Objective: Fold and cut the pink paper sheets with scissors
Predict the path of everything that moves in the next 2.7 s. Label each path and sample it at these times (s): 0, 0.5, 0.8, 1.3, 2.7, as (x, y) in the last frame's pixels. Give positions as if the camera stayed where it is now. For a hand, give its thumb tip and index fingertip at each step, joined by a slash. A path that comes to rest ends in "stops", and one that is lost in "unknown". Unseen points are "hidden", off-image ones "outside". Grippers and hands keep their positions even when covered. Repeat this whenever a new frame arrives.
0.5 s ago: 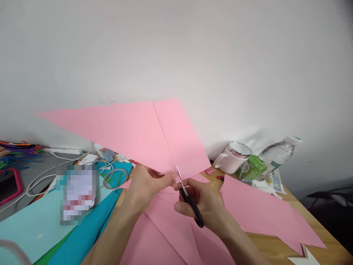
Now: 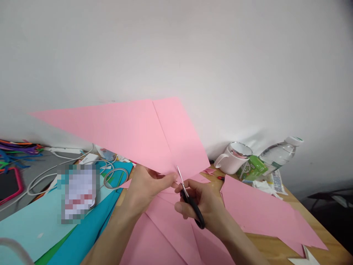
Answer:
large pointed pink paper sheet: (150, 136) (149, 136) (149, 136) (164, 151) (161, 148)
left hand: (176, 177)/(175, 178) (175, 176)/(175, 178) (174, 168)/(174, 169) (171, 164)/(170, 164) (173, 165)/(174, 160)
right hand: (171, 209)/(178, 198) (173, 206)/(178, 197) (172, 216)/(182, 193) (178, 221)/(180, 192) (175, 204)/(180, 195)

